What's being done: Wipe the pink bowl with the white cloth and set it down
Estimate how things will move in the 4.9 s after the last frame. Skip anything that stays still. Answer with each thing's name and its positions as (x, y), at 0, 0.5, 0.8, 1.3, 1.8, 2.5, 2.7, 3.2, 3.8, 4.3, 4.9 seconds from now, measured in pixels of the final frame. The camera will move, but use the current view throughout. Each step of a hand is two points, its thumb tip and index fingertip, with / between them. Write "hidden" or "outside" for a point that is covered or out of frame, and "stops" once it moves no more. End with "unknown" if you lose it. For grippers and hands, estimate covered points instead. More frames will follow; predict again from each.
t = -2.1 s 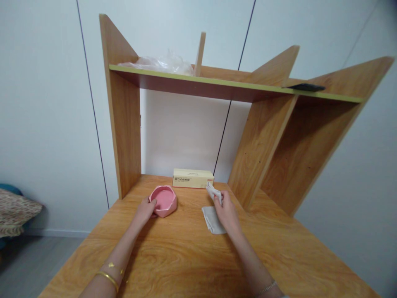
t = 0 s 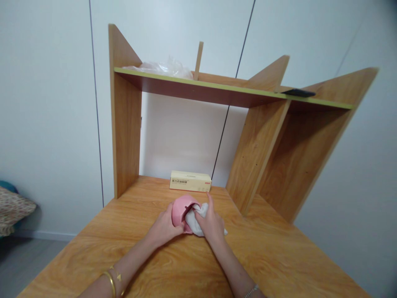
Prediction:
left hand: (183, 225)/(182, 205) (190, 221)/(179, 197) (185, 220)/(177, 200) (187, 222)/(178, 202) (187, 225)/(182, 202) (188, 224)/(182, 204) (187, 229)/(183, 200) (192, 227)/(178, 196) (185, 225)/(181, 200) (190, 225)/(178, 197) (183, 227)/(182, 198)

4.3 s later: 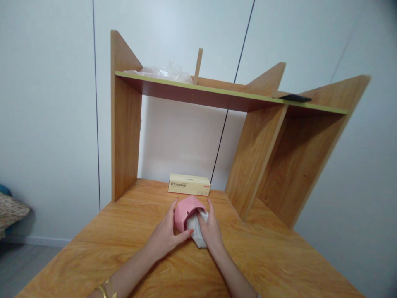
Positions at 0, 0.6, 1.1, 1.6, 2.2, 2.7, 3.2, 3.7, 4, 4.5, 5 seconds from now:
pink bowl: (189, 213) (185, 220) (188, 214) (186, 223) (187, 212) (186, 221) (185, 216) (187, 221) (188, 214) (184, 219) (171, 210)
white cloth: (197, 228) (197, 229) (196, 229) (197, 232) (196, 230) (196, 233) (196, 231) (197, 235) (195, 231) (197, 231) (193, 242)
left hand: (189, 230)/(177, 201) (182, 233)/(181, 202) (188, 229)/(178, 202) (184, 233)/(180, 205) (186, 230)/(179, 201) (184, 227)/(179, 202) (184, 226)/(179, 206) (185, 230)/(181, 206) (188, 229)/(179, 202) (183, 226)/(179, 202) (164, 208)/(163, 206)
right hand: (200, 213)/(207, 199) (198, 215)/(207, 197) (200, 213)/(208, 198) (199, 217)/(205, 196) (197, 211)/(207, 198) (199, 216)/(205, 199) (198, 212)/(208, 198) (198, 217)/(205, 200) (199, 214)/(205, 199) (198, 212)/(207, 196) (188, 223)/(198, 205)

